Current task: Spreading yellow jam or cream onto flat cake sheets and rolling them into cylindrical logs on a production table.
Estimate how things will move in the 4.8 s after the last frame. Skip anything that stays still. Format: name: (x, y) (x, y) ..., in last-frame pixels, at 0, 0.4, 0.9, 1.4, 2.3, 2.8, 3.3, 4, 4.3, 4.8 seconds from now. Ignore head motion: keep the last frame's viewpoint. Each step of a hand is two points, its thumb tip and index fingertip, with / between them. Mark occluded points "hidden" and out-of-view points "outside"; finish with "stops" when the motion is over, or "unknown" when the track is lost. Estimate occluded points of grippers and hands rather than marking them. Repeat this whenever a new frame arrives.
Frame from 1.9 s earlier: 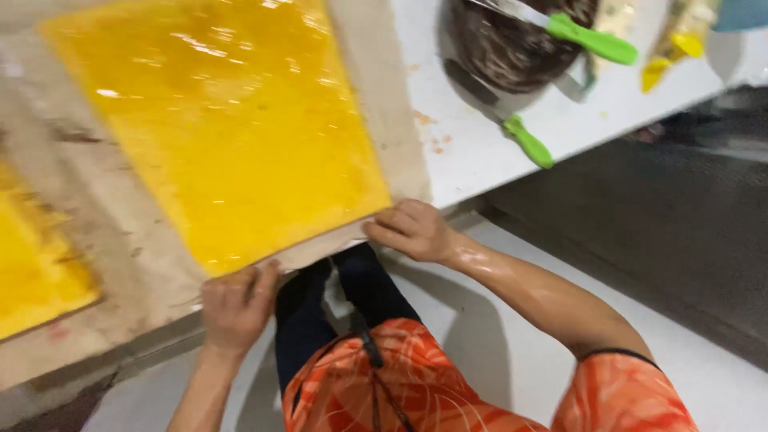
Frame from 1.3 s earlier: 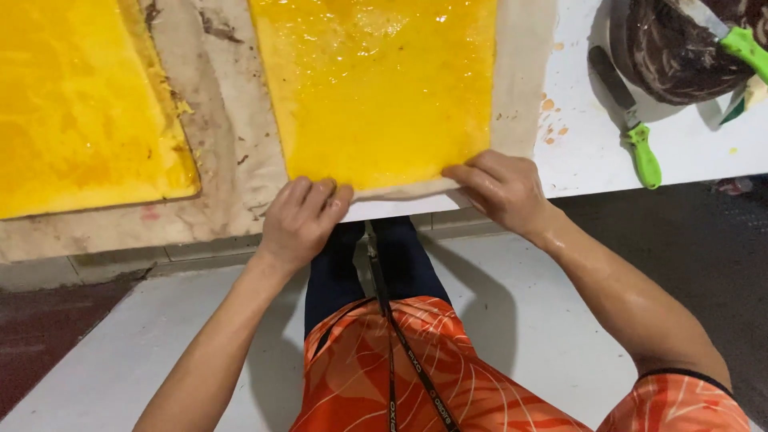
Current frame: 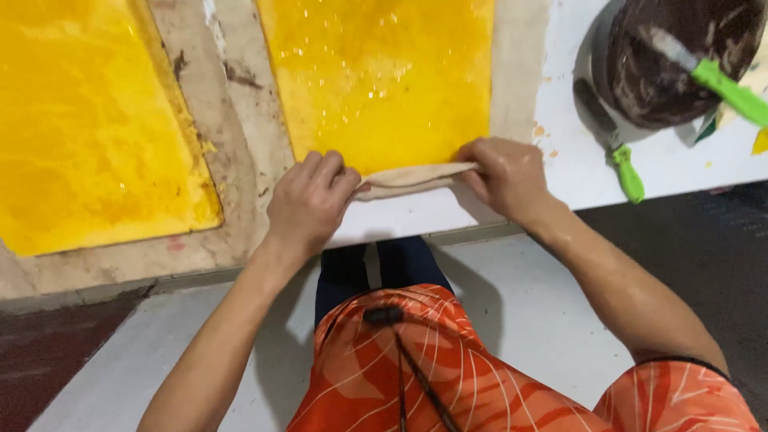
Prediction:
yellow cake sheet: (382, 72) (375, 51) (379, 43) (375, 11) outside hidden hidden hidden hidden hidden
pale beige cloth: (410, 180) (400, 145) (396, 127) (391, 82) outside outside outside outside outside outside
left hand: (365, 180)/(350, 181) (356, 134)/(331, 136) (350, 129)/(329, 108) (341, 77)/(320, 62) outside outside (346, 11)/outside (342, 20)/outside (372, 19)/outside (391, 20)/outside
right hand: (457, 164)/(461, 156) (453, 120)/(464, 106) (456, 110)/(460, 86) (451, 68)/(458, 45) outside unknown

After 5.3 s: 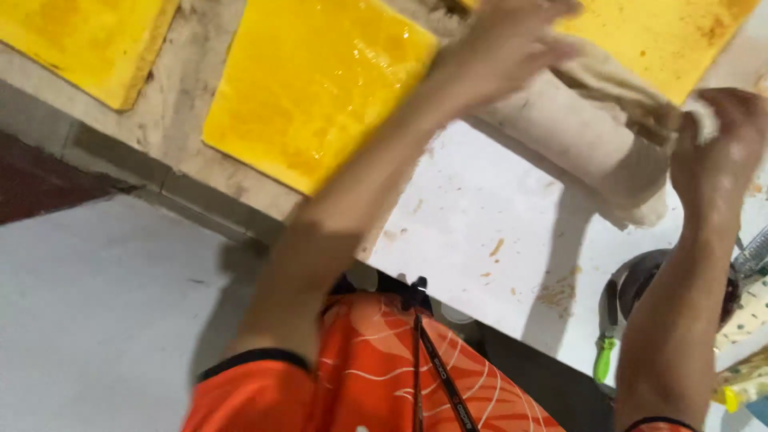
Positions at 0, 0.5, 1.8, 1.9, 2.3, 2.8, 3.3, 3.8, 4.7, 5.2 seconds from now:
yellow cake sheet: (312, 84) (312, 84) (296, 83) (292, 84) (292, 102) (315, 79) (323, 57) (327, 71) (337, 34) outside
stained tan cloth: (246, 186) (259, 199) (217, 234) (221, 235) (225, 209) (258, 186) (273, 148) (281, 160) (296, 96) (302, 48)
left hand: (579, 49)/(581, 10) (206, 160)/(183, 160) (180, 228)/(183, 197) (172, 224)/(172, 210) (196, 177)/(216, 181) (217, 153)/(237, 158) (218, 114)/(235, 125) (222, 129)/(230, 129) (223, 56)/(245, 58) (270, 53)/(259, 37)
right hand: (697, 117)/(693, 95) (358, 237)/(374, 249) (311, 286)/(313, 264) (325, 278)/(323, 278) (270, 264)/(301, 200) (330, 212)/(326, 197) (343, 180)/(342, 175) (339, 195)/(354, 190) (376, 141)/(383, 130) (363, 106)/(377, 107)

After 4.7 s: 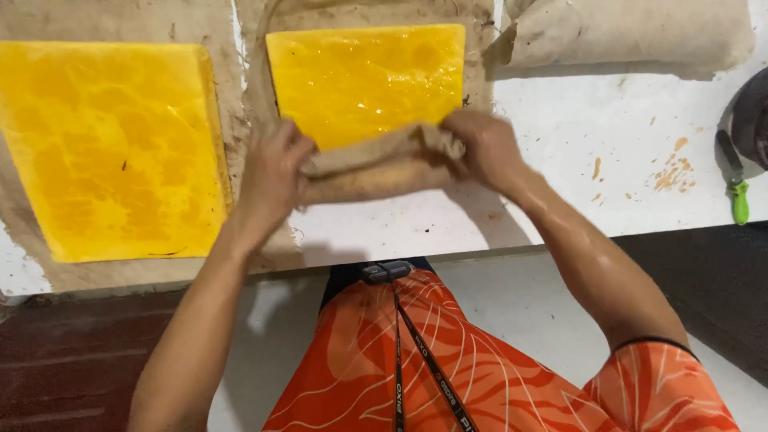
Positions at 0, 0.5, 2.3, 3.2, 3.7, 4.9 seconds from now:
yellow cake sheet: (367, 84) (366, 60) hidden hidden hidden hidden
stained tan cloth: (378, 166) (379, 132) (366, 17) outside outside (305, 4)
left hand: (294, 168)/(313, 159) (340, 146)/(323, 138) unknown
right hand: (443, 150)/(446, 138) (430, 134)/(448, 130) outside (406, 62)/outside (384, 77)/outside outside

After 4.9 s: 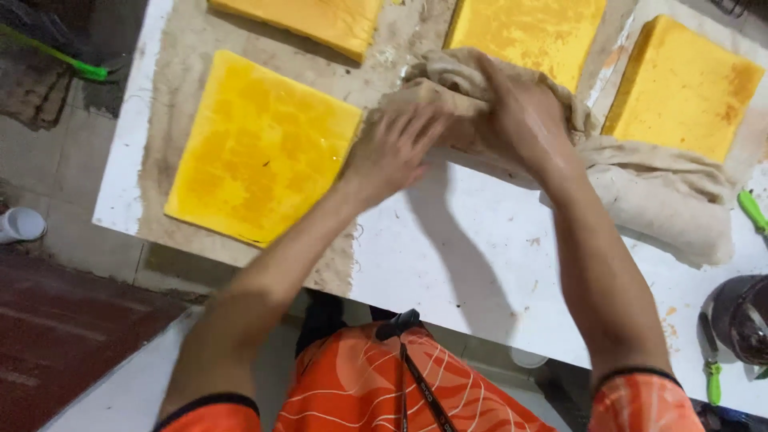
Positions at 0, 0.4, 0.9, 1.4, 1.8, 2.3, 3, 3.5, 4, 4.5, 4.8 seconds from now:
stained tan cloth: (468, 108) (461, 128) stops
yellow cake sheet: (258, 150) (258, 150) (271, 162) (261, 175) (260, 167) (263, 171) (259, 169) (257, 173) (257, 170) (274, 152) (275, 141)
stained tan cloth: (204, 244) (204, 244) (218, 252) (201, 263) (200, 257) (206, 248) (202, 257) (197, 249) (208, 240) (236, 212) (235, 201)
left hand: (430, 165)/(443, 119) (146, 183)/(135, 167) (147, 197)/(135, 195) (127, 251)/(140, 253) (151, 240)/(145, 246) (176, 225)/(177, 225) (157, 239)/(159, 242) (163, 247)/(162, 242) (185, 230)/(179, 228) (199, 188)/(201, 198) (197, 182)/(204, 189)
right hand: (479, 108)/(463, 53) (367, 194)/(363, 175) (326, 278)/(340, 275) (299, 296)/(292, 287) (292, 282)/(287, 284) (272, 271)/(273, 265) (254, 287)/(252, 282) (271, 266)/(267, 261) (277, 260)/(272, 255) (308, 242)/(297, 235) (300, 224)/(291, 223)

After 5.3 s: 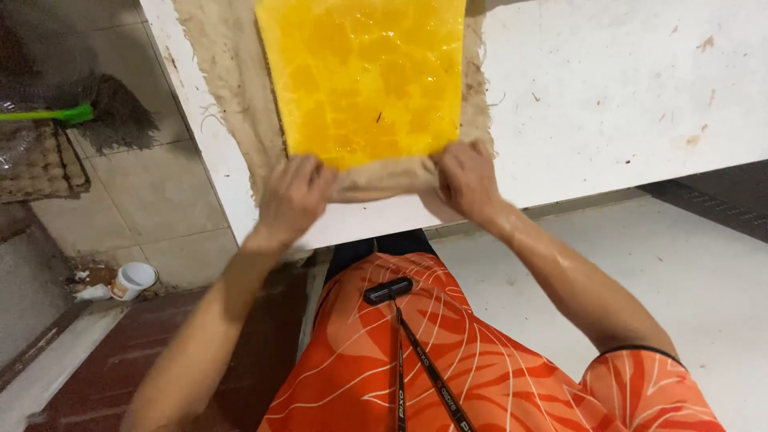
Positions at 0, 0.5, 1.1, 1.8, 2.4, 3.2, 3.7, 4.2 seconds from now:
yellow cake sheet: (366, 78) (387, 80) (380, 3) hidden hidden hidden hidden hidden
stained tan cloth: (384, 178) (380, 138) (370, 79) (370, 16) outside outside outside outside
left hand: (331, 172)/(330, 177) (328, 137)/(324, 117) (317, 77)/(310, 56) (287, 7)/outside unknown
right hand: (434, 172)/(434, 162) (441, 130)/(446, 118) (434, 61)/(450, 59) (428, 8)/outside outside unknown

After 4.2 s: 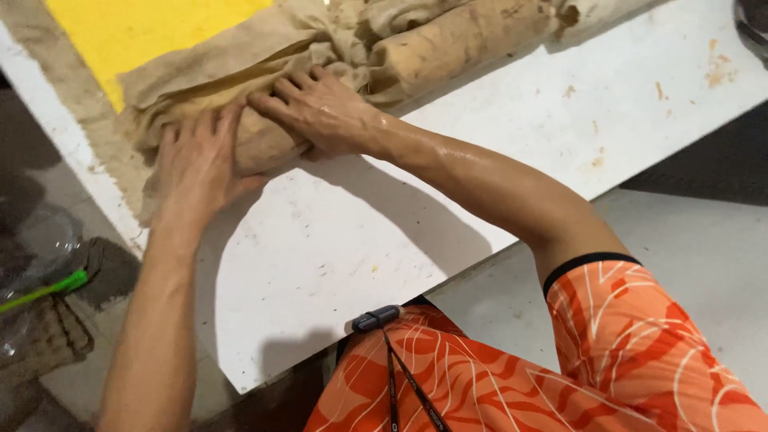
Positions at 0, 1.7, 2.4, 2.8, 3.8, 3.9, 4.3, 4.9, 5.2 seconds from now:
stained tan cloth: (462, 42) (462, 42) (462, 42) (462, 42) outside (446, 2) (470, 28) (482, 30) (608, 82)
stained tan cloth: (258, 120) (235, 92) (320, 240) (305, 252) stops
right hand: (305, 150)/(253, 96) outside/(359, 31) (390, 268)/(378, 234) (566, 15)/(560, 4) outside outside (498, 55)/(488, 13) outside (711, 99)/(686, 103)

